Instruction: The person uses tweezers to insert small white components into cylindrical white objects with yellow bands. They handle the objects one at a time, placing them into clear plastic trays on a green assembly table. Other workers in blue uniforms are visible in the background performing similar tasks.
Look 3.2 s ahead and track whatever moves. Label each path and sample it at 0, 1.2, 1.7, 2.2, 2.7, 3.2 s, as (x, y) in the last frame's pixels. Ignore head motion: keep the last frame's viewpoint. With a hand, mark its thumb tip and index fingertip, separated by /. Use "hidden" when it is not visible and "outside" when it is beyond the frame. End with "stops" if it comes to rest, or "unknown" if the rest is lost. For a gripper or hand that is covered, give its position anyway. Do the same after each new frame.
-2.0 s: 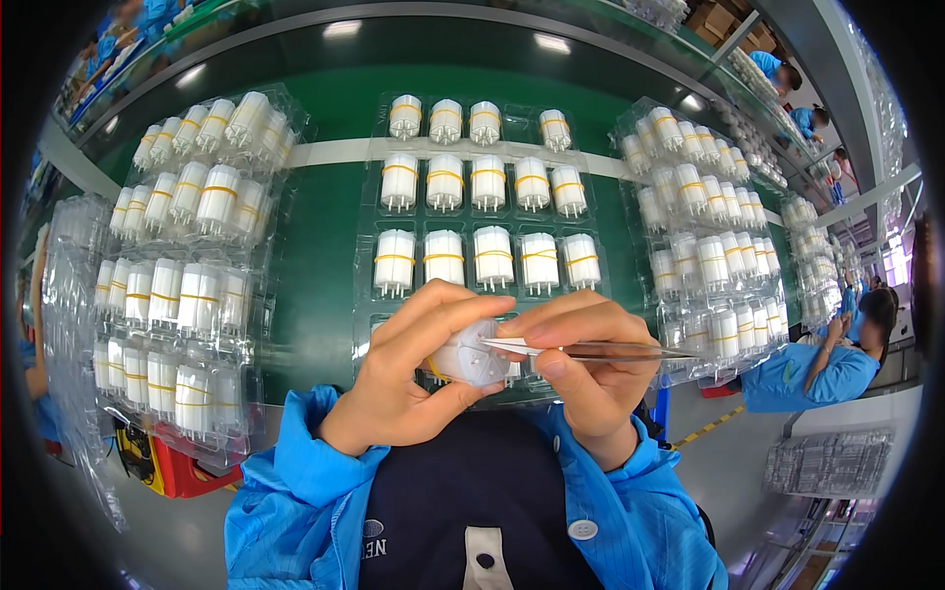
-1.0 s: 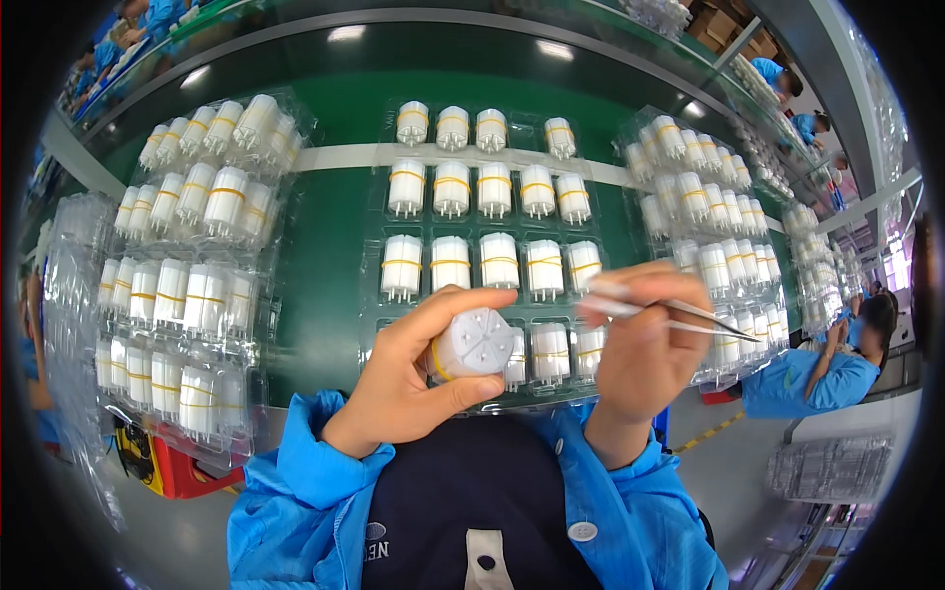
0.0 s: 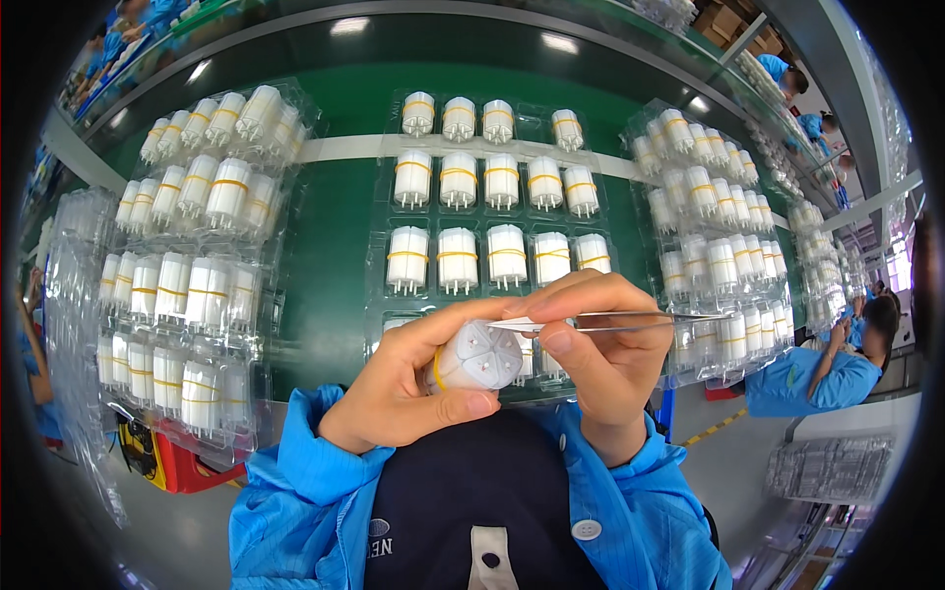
white-tipped metal tweezers: (602, 322) (670, 274) (660, 277) (650, 282) (648, 284) (649, 292)
white cylindrical bundle with yellow band: (475, 357) (467, 345) (464, 354) (466, 362) (463, 362) (396, 349)
left hand: (495, 404)/(513, 307) (494, 395)/(502, 278) (489, 381)/(484, 295) (457, 379)/(496, 301) (424, 363)/(506, 302) (413, 346)/(403, 303)
right hand: (540, 332)/(536, 311) (668, 271)/(640, 238) (645, 270)/(627, 244) (635, 277)/(616, 252) (627, 279)/(612, 253) (628, 282)/(617, 264)

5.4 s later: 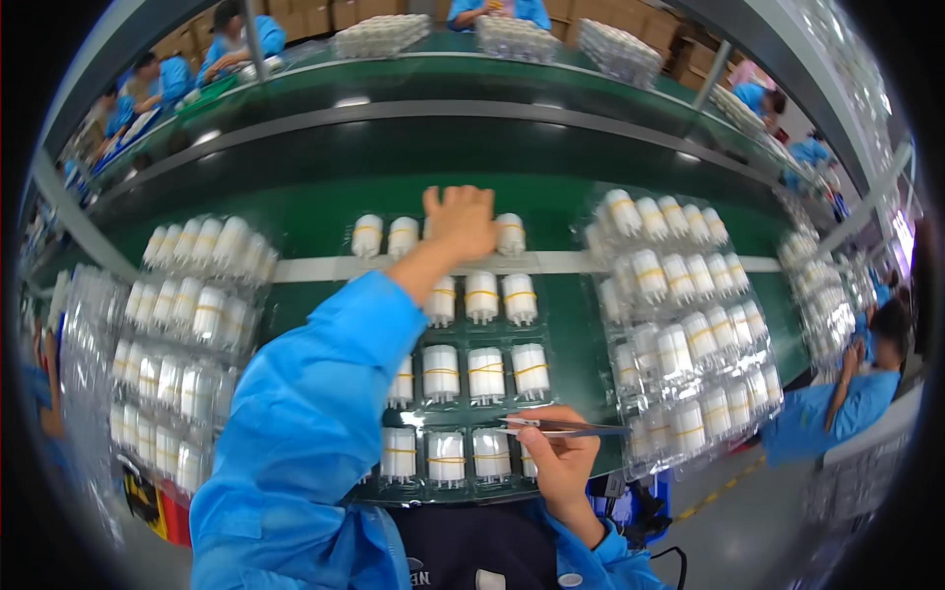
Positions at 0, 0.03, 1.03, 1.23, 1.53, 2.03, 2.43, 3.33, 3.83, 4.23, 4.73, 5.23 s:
white-tipped metal tweezers: (561, 428) (563, 428) (596, 474) (540, 491) (534, 489) (527, 480) (525, 473) (514, 479) (523, 476) (524, 471) (516, 480) (524, 465)
white cylindrical bundle with yellow band: (509, 233) (509, 233) (455, 441) (444, 446) (444, 450) (441, 447) (439, 451) (430, 447) stops
left hand: (492, 230)/(478, 199) (500, 233)/(486, 202) (456, 470)/(466, 404) (450, 473)/(458, 411) (448, 475)/(456, 414) (440, 473)/(451, 410) (439, 477)/(454, 416) (429, 468)/(449, 414) (427, 465)/(439, 409) (424, 464)/(436, 407) (423, 458)/(437, 402) (438, 471)/(443, 404)
right hand: (521, 429)/(524, 413) (523, 428)/(527, 412) (555, 481)/(563, 448) (485, 488)/(492, 466) (474, 486)/(480, 464) (473, 477)/(478, 459) (477, 474)/(478, 458) (457, 473)/(461, 458) (466, 475)/(465, 461) (462, 472)/(462, 461) (451, 470)/(449, 457) (470, 470)/(467, 453)

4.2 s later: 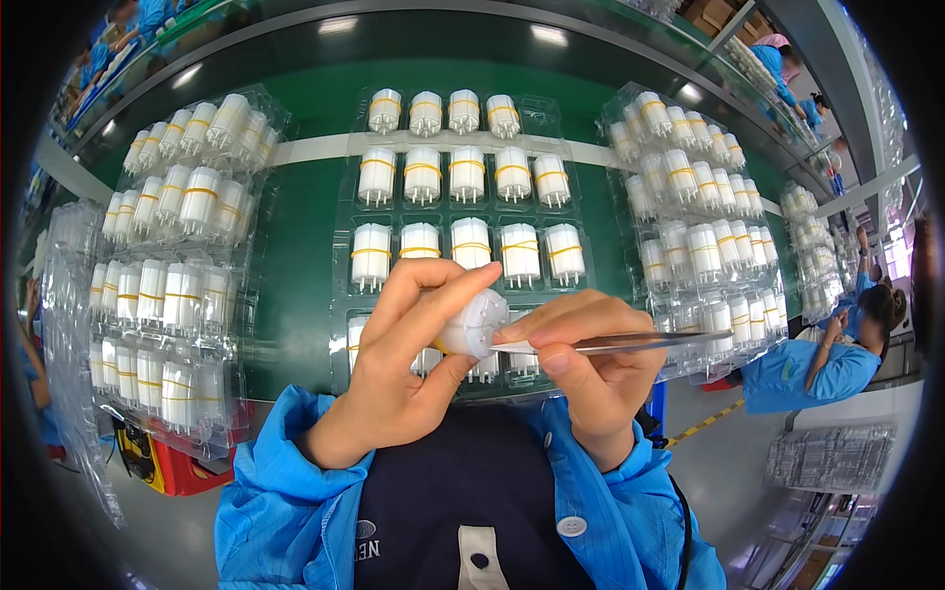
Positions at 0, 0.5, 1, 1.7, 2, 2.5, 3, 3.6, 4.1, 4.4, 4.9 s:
white-tipped metal tweezers: (605, 344) (593, 357) (602, 338) (591, 365) (608, 339) (601, 344) (597, 338) (611, 338) (586, 332) (587, 343) (589, 344)
white cylindrical bundle with yellow band: (470, 323) (470, 319) (469, 325) (474, 333) (481, 347) (478, 351) (474, 352) (466, 322) (463, 317) (463, 329) (464, 329)
left hand: (465, 351)/(493, 272) (461, 345)/(494, 266) (481, 359)/(498, 270) (475, 364)/(506, 277) (492, 388)/(513, 288) (489, 393)/(510, 294) (487, 393)/(504, 298) (480, 358)/(489, 289) (474, 352)/(480, 270) (470, 359)/(479, 283) (469, 362)/(483, 281)
right hand: (529, 350)/(531, 335) (513, 350)/(514, 332) (536, 348)/(536, 326) (513, 363)/(512, 346) (543, 355)/(544, 326) (528, 353)/(530, 336) (533, 343)/(530, 330) (532, 347)/(536, 320) (515, 329)/(516, 306) (516, 344)/(518, 321) (520, 347)/(523, 328)

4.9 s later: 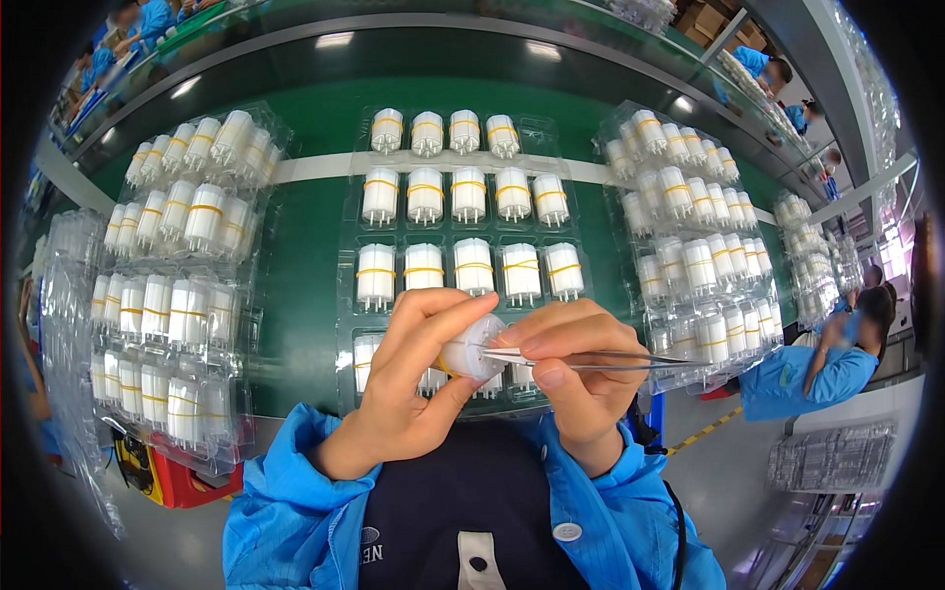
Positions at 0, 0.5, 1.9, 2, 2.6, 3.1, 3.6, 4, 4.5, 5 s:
white-tipped metal tweezers: (591, 360) (591, 348) (586, 360) (586, 358) (587, 367) (581, 345) stops
white cylindrical bundle with yellow band: (470, 347) (468, 345) (465, 362) (466, 362) (463, 359) (455, 345) stops
left hand: (474, 379)/(488, 302) (472, 376)/(483, 295) (474, 398)/(491, 311) (475, 398)/(491, 310) (464, 383)/(488, 310) (454, 365)/(466, 302) (448, 357)/(464, 302) (448, 359)/(461, 302) (459, 369)/(466, 303) (462, 365)/(462, 307)
right hand: (524, 364)/(528, 346) (524, 356)/(529, 340) (517, 365)/(520, 345) (517, 363)/(520, 344) (507, 355)/(502, 344) (514, 346)/(518, 325) (514, 342)/(513, 324) (507, 341)/(506, 329) (516, 344)/(519, 319) (510, 341)/(516, 320)

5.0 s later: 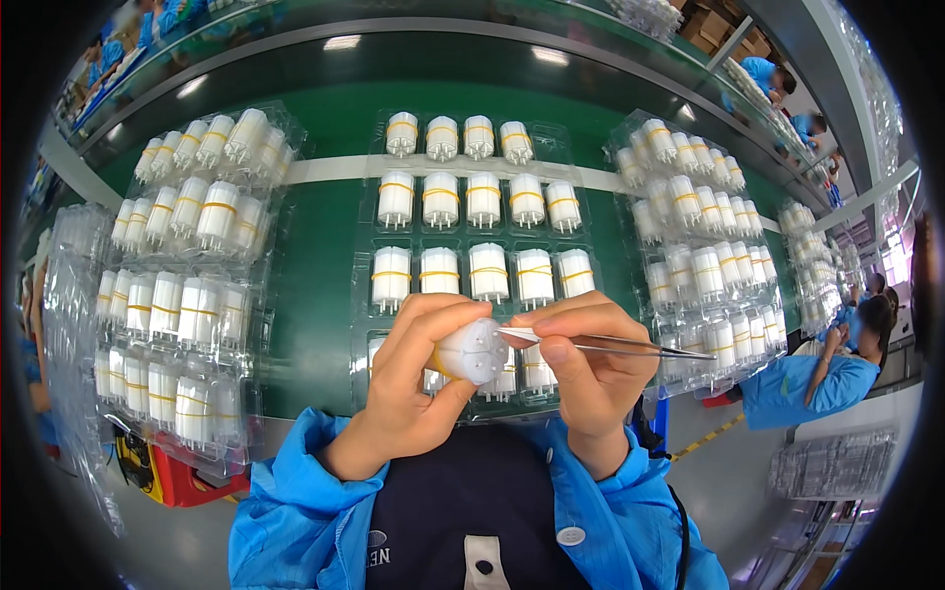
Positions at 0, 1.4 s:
white cylindrical bundle with yellow band: (468, 350) (473, 330)
left hand: (478, 368)/(480, 310) (486, 375)/(474, 284)

